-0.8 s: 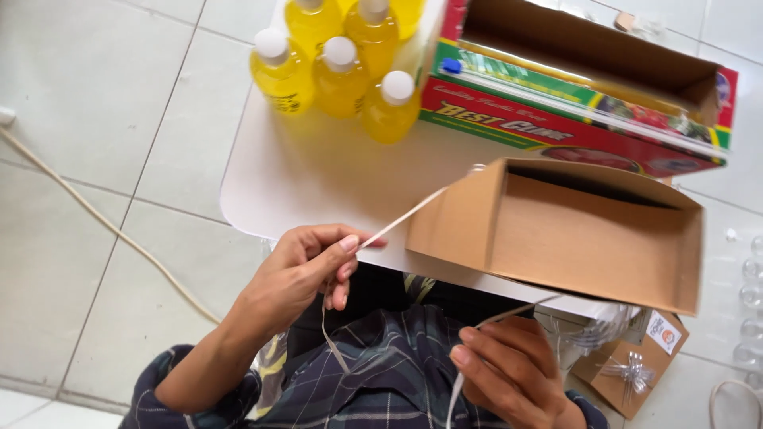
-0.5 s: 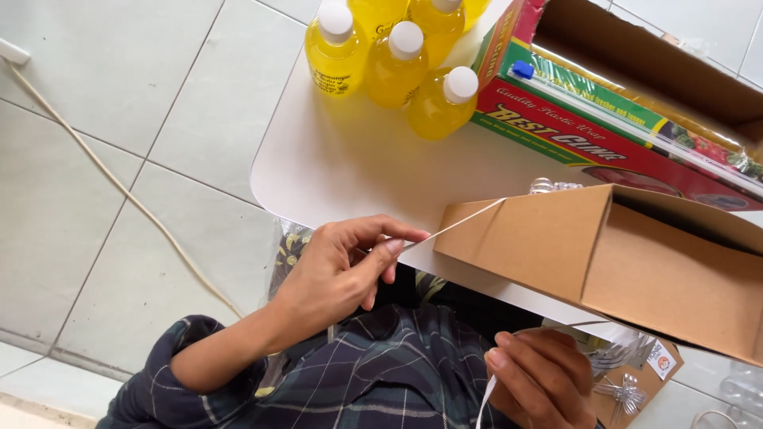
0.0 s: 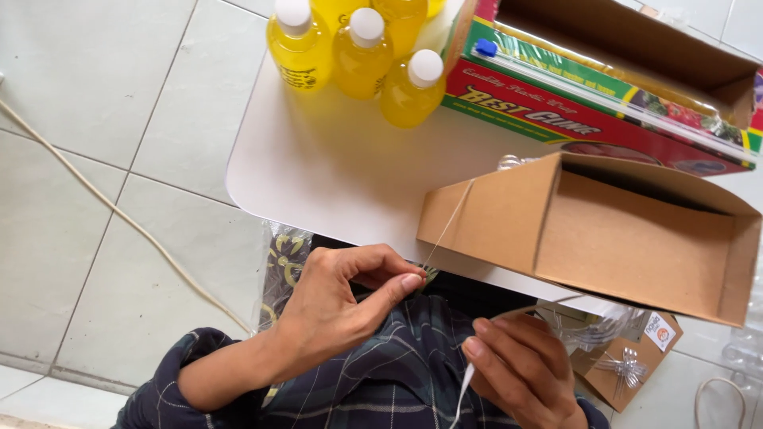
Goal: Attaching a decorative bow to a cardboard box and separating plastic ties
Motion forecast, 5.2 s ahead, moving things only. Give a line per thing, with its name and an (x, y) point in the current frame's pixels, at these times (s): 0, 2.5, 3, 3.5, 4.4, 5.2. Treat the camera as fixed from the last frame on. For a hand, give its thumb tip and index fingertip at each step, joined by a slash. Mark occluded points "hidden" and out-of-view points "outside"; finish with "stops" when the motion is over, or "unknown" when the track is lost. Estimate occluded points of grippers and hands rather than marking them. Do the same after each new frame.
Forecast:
brown cardboard gift box: (596, 235) hidden hidden hidden (391, 314) (574, 237)
silver bow with ribbon tails: (513, 162) (585, 173) (562, 181) (556, 174) (418, 242) (506, 306)
right hand: (468, 344)/(468, 343) (619, 190)/(600, 164) (588, 191)/(555, 176) (577, 177)/(548, 171) (613, 166)/(543, 162) (497, 333)/(507, 308)

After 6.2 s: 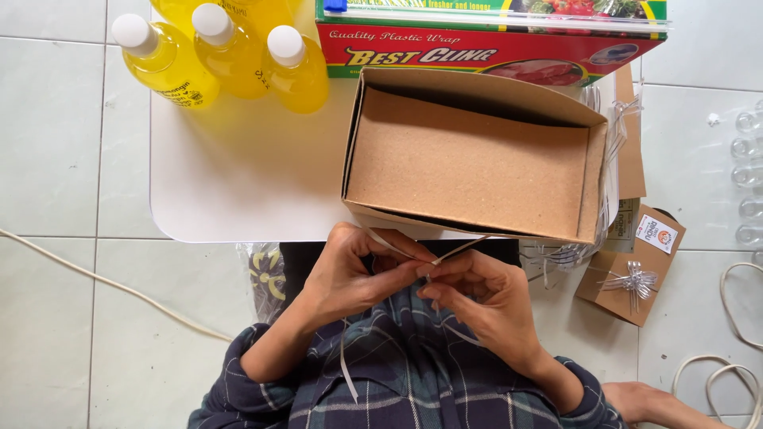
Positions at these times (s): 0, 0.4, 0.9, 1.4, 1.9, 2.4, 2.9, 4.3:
brown cardboard gift box: (473, 157) (462, 155) (464, 159) (462, 154) (483, 116) (491, 111) (490, 109) (496, 113)
silver bow with ribbon tails: (430, 266) (438, 267) (444, 260) (453, 250) (471, 217) (467, 203) (469, 205) (472, 209)
left hand: (421, 272)/(430, 262) (427, 270)/(436, 257) (435, 267)/(442, 252) (442, 255)/(446, 250) (458, 218)/(466, 218) (457, 209)/(465, 203) (452, 208)/(453, 205) (468, 210)/(467, 215)
right hand: (431, 295)/(430, 277) (452, 291)/(448, 284) (475, 287)/(475, 286) (479, 262)/(482, 256) (505, 220)/(504, 224) (516, 212)/(511, 213) (504, 233)/(503, 232) (484, 193)/(482, 210)

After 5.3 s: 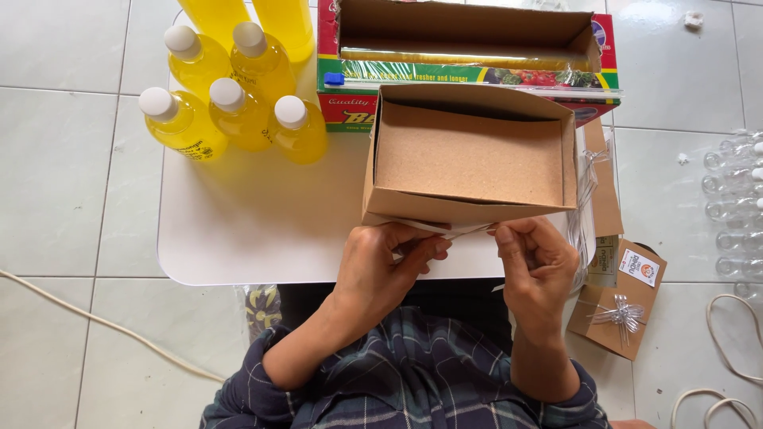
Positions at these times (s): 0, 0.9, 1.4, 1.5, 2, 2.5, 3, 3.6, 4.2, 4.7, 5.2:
brown cardboard gift box: (471, 156) (470, 161) (462, 159) (461, 158) (460, 159) (461, 152) (461, 149) (460, 143) (458, 144) (452, 137) (433, 138)
silver bow with ribbon tails: (453, 235) (444, 234) (447, 230) (448, 231) (456, 230) (465, 240) (452, 224) (446, 210) (474, 218) (483, 213) (464, 214)
left hand: (442, 243)/(441, 237) (425, 237)/(418, 242) (419, 225)/(413, 237) (419, 226)/(414, 238) (405, 282)/(400, 279) (451, 272)/(472, 249) (438, 235)/(455, 245) (446, 220)/(443, 217) (464, 224)/(471, 218) (454, 215)/(478, 206) (438, 222)/(471, 196)
right hand: (504, 227)/(494, 233) (524, 214)/(513, 233) (513, 236)/(477, 239) (508, 239)/(467, 236) (499, 224)/(469, 216) (501, 224)/(478, 222) (503, 235)/(468, 216) (503, 235)/(468, 214) (514, 223)/(474, 215) (518, 214)/(501, 211) (492, 234)/(472, 226)

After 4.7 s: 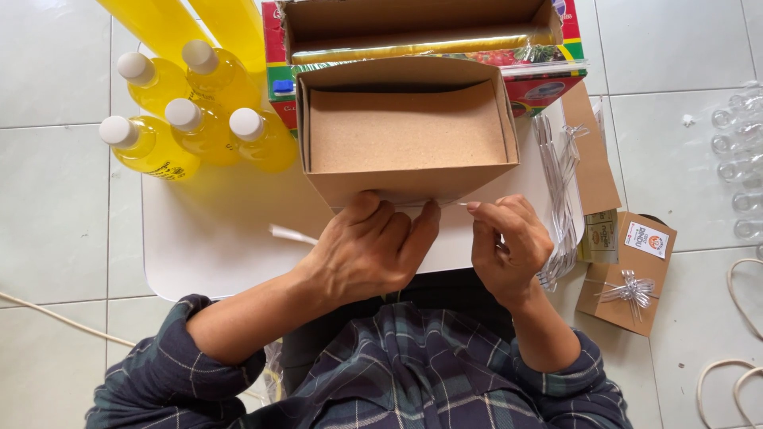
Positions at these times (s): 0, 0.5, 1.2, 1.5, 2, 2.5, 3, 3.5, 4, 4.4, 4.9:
brown cardboard gift box: (407, 131) (390, 134) (391, 145) (394, 136) (393, 143) (393, 146) (395, 149) (395, 153) (397, 153) (396, 147) (396, 143)
silver bow with ribbon tails: (446, 203) (429, 205) (433, 210) (433, 207) (439, 208) (442, 212) (443, 213) (441, 215) (440, 216) (442, 209) (433, 206)
left hand: (413, 208)/(437, 196) (402, 216)/(432, 188) (401, 220)/(426, 199) (409, 219)/(425, 212) (405, 220)/(429, 204) (422, 215)/(419, 225) (410, 226)/(429, 212) (407, 230)/(426, 224) (406, 226)/(436, 209) (406, 222)/(435, 200) (399, 223)/(429, 207)
right hand: (486, 201)/(465, 199) (463, 223)/(440, 217) (461, 220)/(434, 212) (440, 223)/(422, 214) (473, 233)/(459, 213) (450, 226)/(453, 207) (453, 208)/(450, 207) (440, 222)/(433, 215) (438, 220)/(434, 218) (450, 229)/(433, 217) (454, 203)/(454, 200)

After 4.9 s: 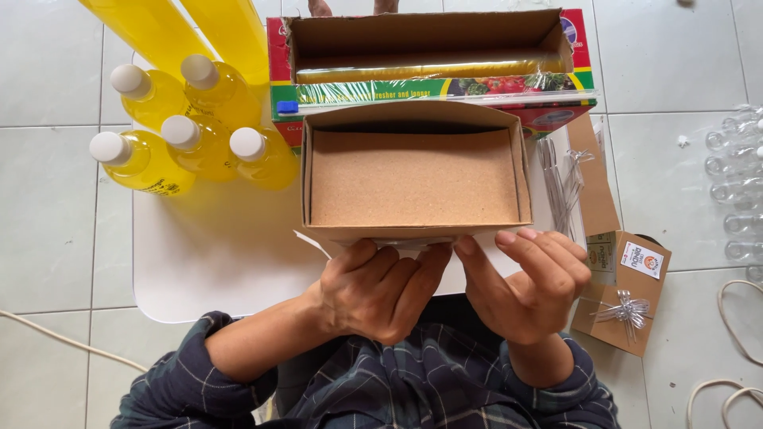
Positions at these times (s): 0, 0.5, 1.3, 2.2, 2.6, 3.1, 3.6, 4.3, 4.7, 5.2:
silver bow with ribbon tails: (452, 241) (444, 250) (458, 248) (451, 254) (446, 253) (443, 259) (440, 249) (446, 249) (444, 250) (447, 260)
left hand: (418, 260)/(447, 242) (420, 257)/(441, 248) (428, 244)/(432, 241) (424, 253)/(430, 241) (422, 254)/(432, 240) (431, 270)/(430, 256) (425, 261)/(427, 252) stops
right hand: (472, 235)/(473, 234) (467, 258)/(458, 269) (482, 241)/(489, 243) (489, 266)/(497, 270) (442, 255)/(441, 259) (422, 282)/(430, 259) (450, 245)/(457, 255) (502, 286)/(516, 301) (460, 242)/(465, 252) (471, 281)/(476, 285)

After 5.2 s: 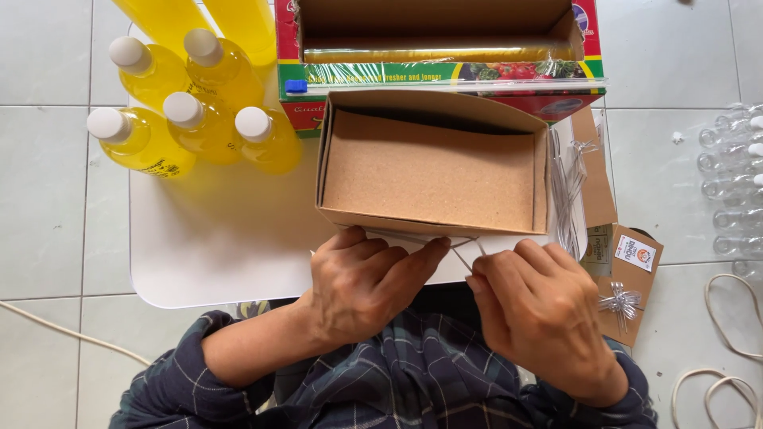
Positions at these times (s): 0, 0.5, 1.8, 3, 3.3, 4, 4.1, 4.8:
brown cardboard gift box: (433, 164) (427, 163) (441, 168) (440, 171) (441, 180) (445, 168) (441, 166) (429, 167)
left hand: (429, 246)/(439, 238) (422, 249)/(437, 237) (415, 252)/(422, 250) (413, 258)/(435, 245) (425, 270)/(454, 253) (433, 257)/(441, 239) (437, 246)/(437, 237) (433, 255)/(439, 236)
right hand: (479, 268)/(484, 272) (515, 329)/(505, 334) (490, 298)/(487, 306) (510, 272)/(510, 280) (496, 273)/(497, 283) (490, 288)/(499, 307) (482, 298)/(487, 310) (425, 326)/(429, 305)

